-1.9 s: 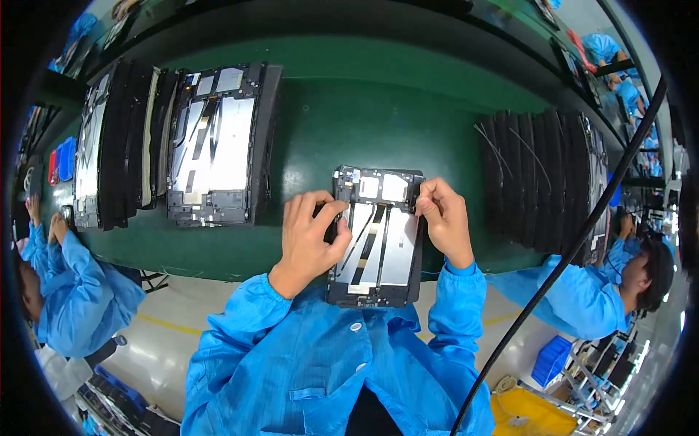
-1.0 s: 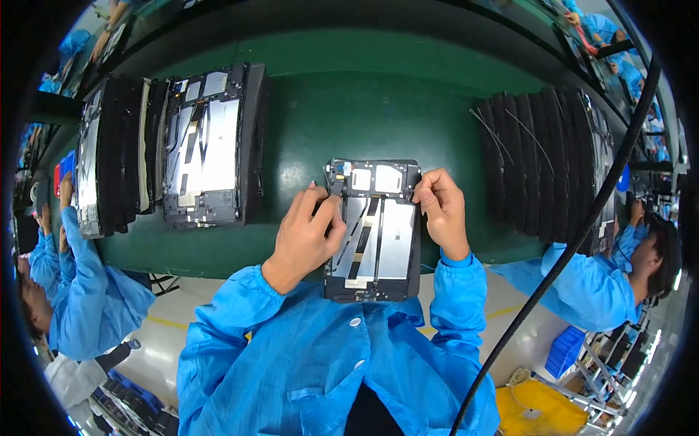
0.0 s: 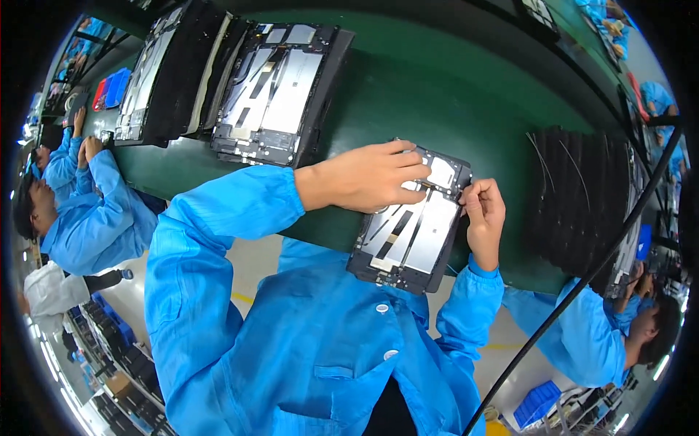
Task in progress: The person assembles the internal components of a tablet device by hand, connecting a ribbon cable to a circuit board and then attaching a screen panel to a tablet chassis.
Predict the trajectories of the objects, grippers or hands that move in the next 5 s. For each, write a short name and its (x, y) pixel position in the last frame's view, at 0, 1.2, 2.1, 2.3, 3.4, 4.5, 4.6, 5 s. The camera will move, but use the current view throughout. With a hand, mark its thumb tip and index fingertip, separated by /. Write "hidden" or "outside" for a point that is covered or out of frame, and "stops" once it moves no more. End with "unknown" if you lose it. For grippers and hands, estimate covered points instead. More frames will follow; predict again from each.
open tablet chassis on black foam pad: (413, 220) (413, 217) (412, 220) (412, 220) (412, 219) (408, 219) (402, 224) (396, 213)
left hand: (398, 199)/(414, 193) (405, 206)/(418, 200) (411, 217)/(444, 202) (408, 218)/(441, 201) (418, 214)/(443, 202) (416, 210)/(440, 197) (406, 207)/(431, 192) (405, 186)/(419, 182)
right hand: (468, 189)/(468, 195) (468, 191)/(467, 195) (460, 194)/(463, 198) (459, 195)/(461, 199) (462, 190)/(464, 194) (442, 172)/(446, 168) (429, 167)/(435, 164) (429, 157)/(434, 155)

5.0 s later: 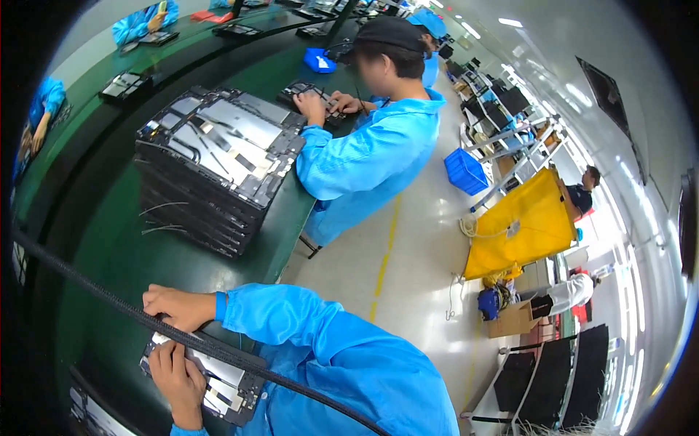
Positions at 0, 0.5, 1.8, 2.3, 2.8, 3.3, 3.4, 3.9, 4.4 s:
left hand: (182, 361)/(178, 349) (194, 358)/(186, 340) (204, 357)/(195, 345) (204, 354)/(195, 339) (184, 363)/(178, 342) (185, 358)/(179, 344) (185, 361)/(179, 346) (191, 362)/(187, 343) (192, 359)/(189, 341)
right hand: (160, 332)/(159, 327) (182, 320)/(185, 317) (181, 319)/(184, 314) (175, 320)/(173, 316) (161, 341)/(160, 337) (171, 340)/(161, 332) (177, 344)/(164, 334) (188, 340)/(171, 333) (194, 333)/(179, 327)

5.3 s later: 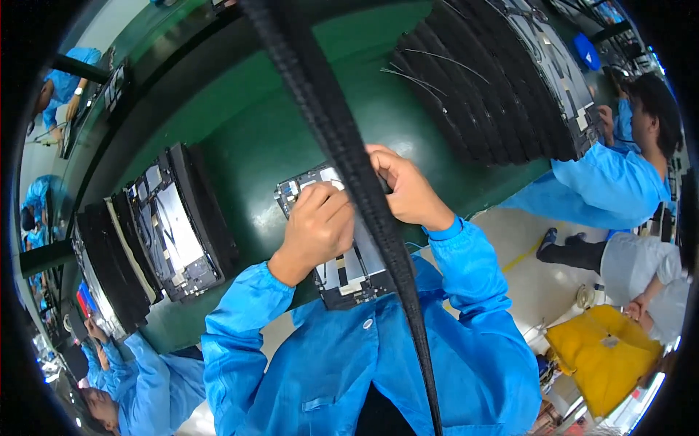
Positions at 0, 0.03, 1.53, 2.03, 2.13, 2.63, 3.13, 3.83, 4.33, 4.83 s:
left hand: (341, 216)/(359, 198) (341, 217)/(358, 198) (346, 217)/(356, 198) (348, 215)/(356, 197) (347, 214)/(356, 197) (347, 215)/(357, 199) (346, 218)/(359, 199) (345, 214)/(357, 198) (296, 249)/(293, 243) (307, 261)/(302, 259)
right hand: (365, 196)/(376, 186) (366, 197)/(375, 185) (366, 193)/(360, 166) (367, 191)/(360, 169) (367, 192)/(360, 171) (368, 193)/(364, 176) (367, 193)/(365, 177) (372, 176)/(368, 166) (373, 185)/(363, 181) (313, 209)/(294, 200)

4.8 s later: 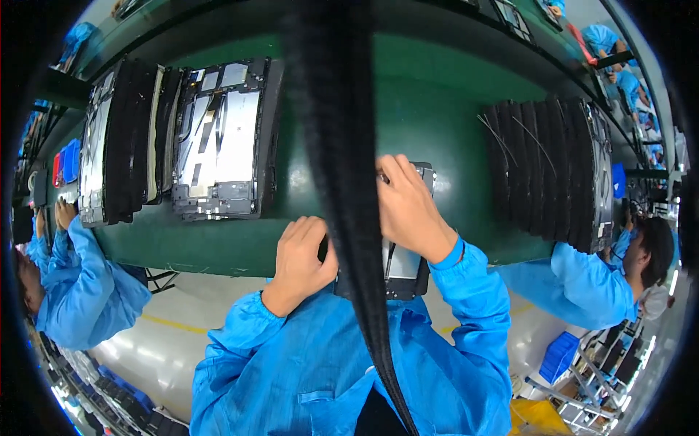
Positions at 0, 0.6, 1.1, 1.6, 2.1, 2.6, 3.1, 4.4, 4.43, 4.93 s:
left hand: (330, 239)/(328, 235) (334, 227)/(335, 225) (334, 227)/(334, 225) (329, 225)/(331, 222) (335, 222)/(336, 220) (337, 223)/(337, 220) (337, 232)/(340, 225) (332, 228)/(344, 212) stops
right hand: (368, 195)/(360, 179) (349, 174)/(353, 146) (356, 168)/(351, 141) (374, 164)/(374, 143) (354, 173)/(354, 138) (353, 174)/(352, 148) (364, 172)/(363, 161) (356, 178)/(360, 175) stops

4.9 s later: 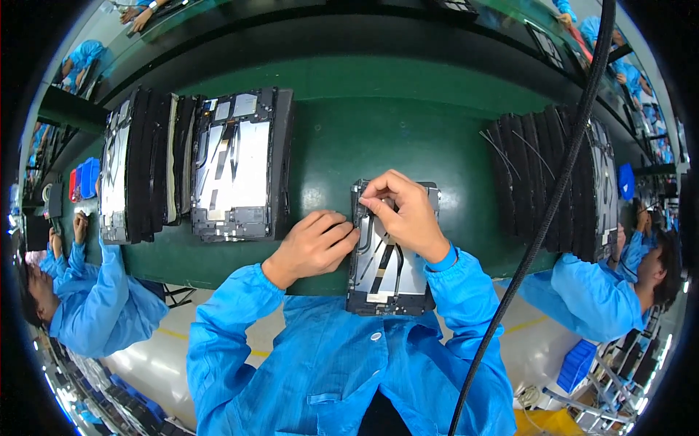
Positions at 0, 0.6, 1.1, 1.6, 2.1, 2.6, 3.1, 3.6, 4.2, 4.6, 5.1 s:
open tablet chassis on black foam pad: (392, 249) (393, 249) (389, 248) (383, 248) (392, 252) (424, 233) (401, 78) (357, 46) stops
open tablet chassis on black foam pad: (236, 165) (236, 165) (236, 165) (236, 165) (236, 165) (236, 165) (236, 165) (236, 165) (238, 169) (319, 192) (394, 204)
left hand: (343, 244)/(355, 232) (346, 230)/(357, 220) (343, 231)/(359, 214) (348, 234)/(363, 215) (353, 246)/(360, 218) (372, 287)/(365, 250) (372, 119)/(361, 99) (293, 253)/(287, 242) (214, 232)/(205, 223) (156, 314)/(148, 269) unknown
right hand: (366, 200)/(368, 197) (366, 198)/(371, 194) (375, 195)/(381, 190) (379, 192)/(381, 191) (365, 193)/(364, 183) (433, 252)/(447, 231) (409, 139)/(422, 112) (354, 125)/(348, 113) (271, 112)/(296, 84) (375, 133)/(382, 105) (413, 153)/(414, 122)

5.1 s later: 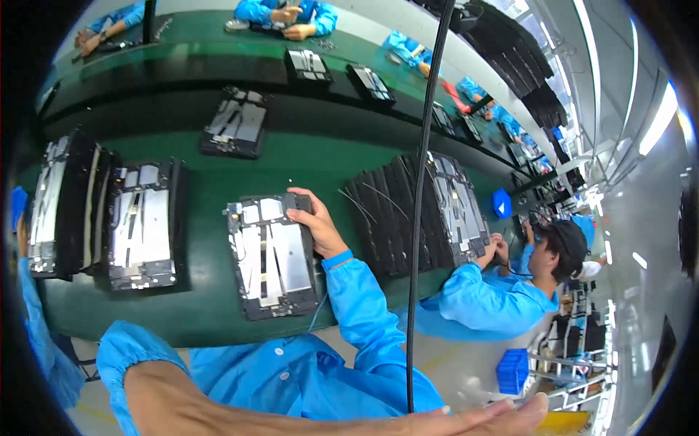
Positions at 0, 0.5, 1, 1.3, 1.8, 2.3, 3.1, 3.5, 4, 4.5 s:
open tablet chassis on black foam pad: (272, 256) (262, 267) (257, 284) (253, 283) (261, 286) stops
left hand: outside/(541, 382) (193, 396)/(238, 381) (230, 288)/(236, 282) (223, 294)/(231, 282) (219, 280)/(227, 270) (220, 279)/(234, 270) (241, 278)/(246, 238) (248, 269)/(257, 227) (253, 277)/(249, 239) (253, 277)/(246, 237)
right hand: (285, 213)/(286, 188) (272, 227)/(277, 200) (267, 221)/(267, 202) (270, 235)/(258, 221) (286, 238)/(281, 233) (291, 239)/(286, 236) (302, 239)/(285, 222) (299, 235)/(289, 229) (308, 239)/(297, 224) (289, 230)/(281, 212)

